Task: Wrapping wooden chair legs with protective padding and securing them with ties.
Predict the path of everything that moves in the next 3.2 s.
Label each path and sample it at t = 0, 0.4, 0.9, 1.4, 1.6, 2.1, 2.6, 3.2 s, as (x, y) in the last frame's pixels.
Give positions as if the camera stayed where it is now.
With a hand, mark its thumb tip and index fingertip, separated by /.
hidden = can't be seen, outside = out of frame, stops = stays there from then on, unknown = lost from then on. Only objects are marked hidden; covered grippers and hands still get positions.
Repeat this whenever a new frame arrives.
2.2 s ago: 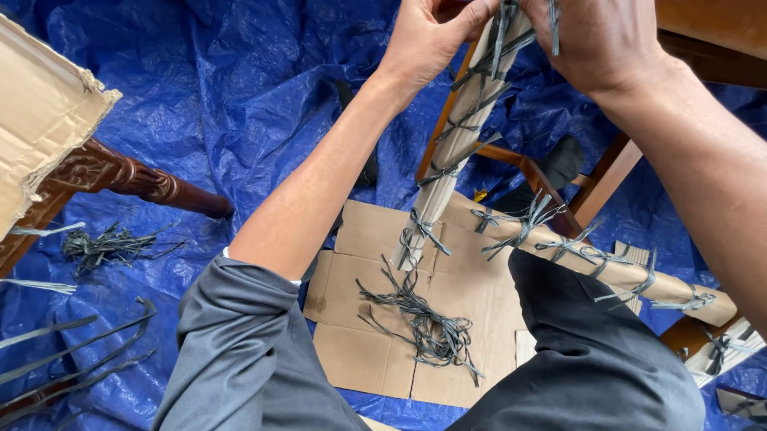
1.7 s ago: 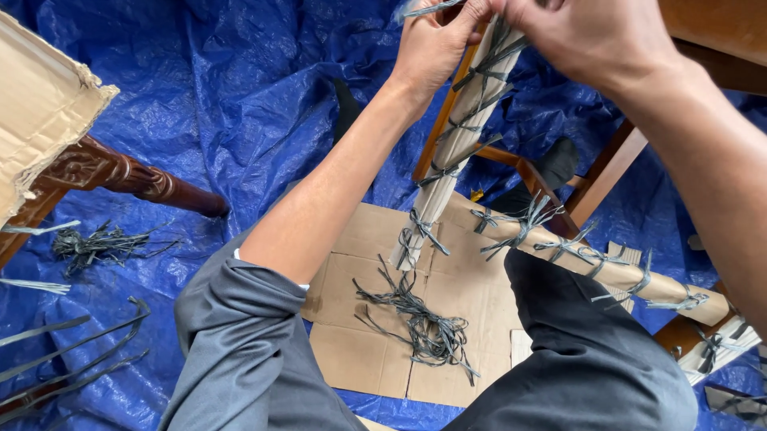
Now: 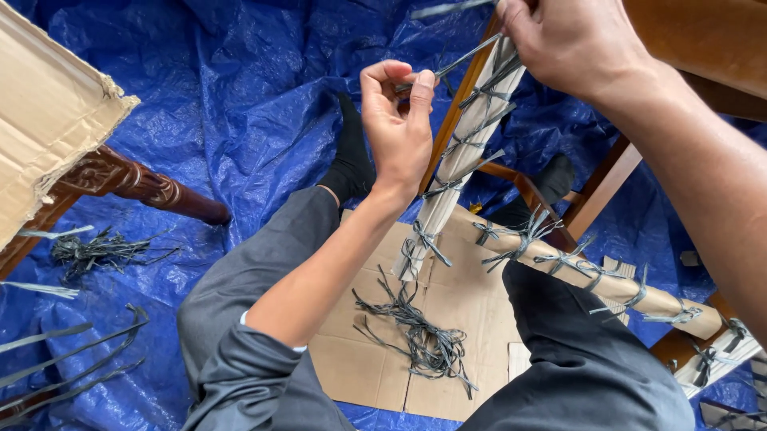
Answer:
grey plastic tie strip: (473, 50) (505, 31) (518, 23) (522, 20) (522, 21) (525, 56) stops
tangled bundle of grey ties: (424, 338) (424, 338) (424, 338) (424, 338) (424, 338) (424, 338) (424, 338) (455, 351)
left hand: (431, 76)/(411, 71) outside/(448, 14) (511, 26)/(507, 3) (501, 6)/outside (503, 7)/(511, 3) (409, 108)/(401, 74) (408, 385)/(401, 353) (427, 386)/(419, 360)
right hand: outside/(510, 19) (510, 8)/(514, 14) (522, 17)/(520, 16) (535, 10)/(541, 7) (535, 14)/(536, 4) (696, 237)/(724, 214) outside outside

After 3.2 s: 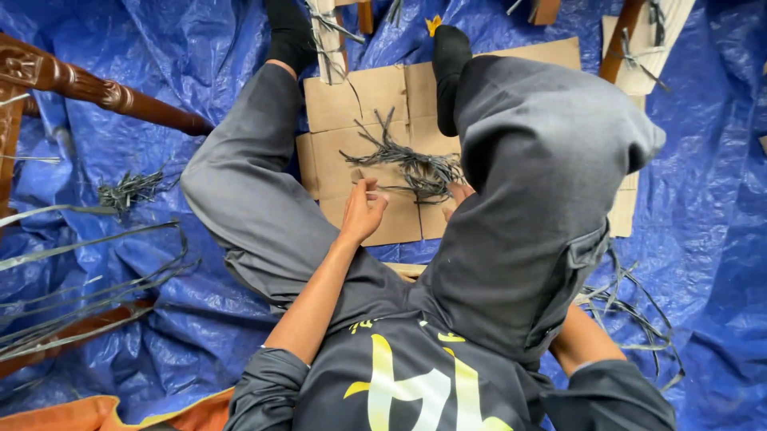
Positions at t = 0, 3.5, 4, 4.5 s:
wooden chair with padded legs: (479, 12) outside outside outside
left hand: (386, 197)/(374, 178) outside outside outside

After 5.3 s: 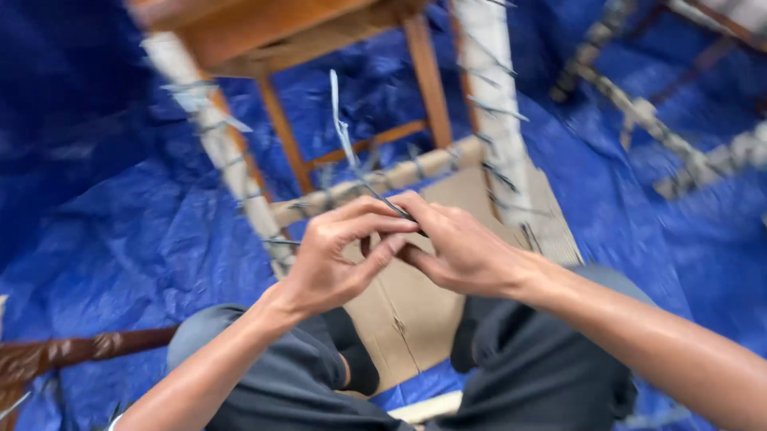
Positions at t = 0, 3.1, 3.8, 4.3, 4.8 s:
wooden chair with padded legs: (330, 72) (340, 90) (339, 110) (339, 122) (323, 138)
right hand: (399, 248)/(391, 197) (394, 67)/(414, 12) unknown

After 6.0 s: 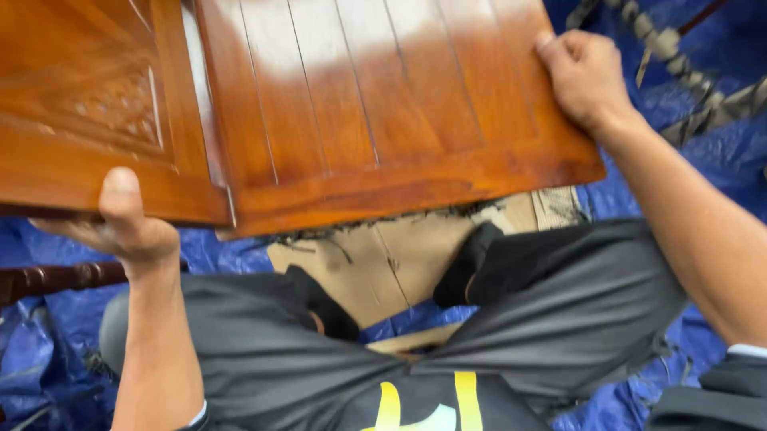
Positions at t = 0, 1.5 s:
wooden chair with padded legs: (324, 120) (205, 175)
left hand: (121, 185)/(65, 161) outside
right hand: (538, 46)/(546, 70) (221, 286)/(205, 282)

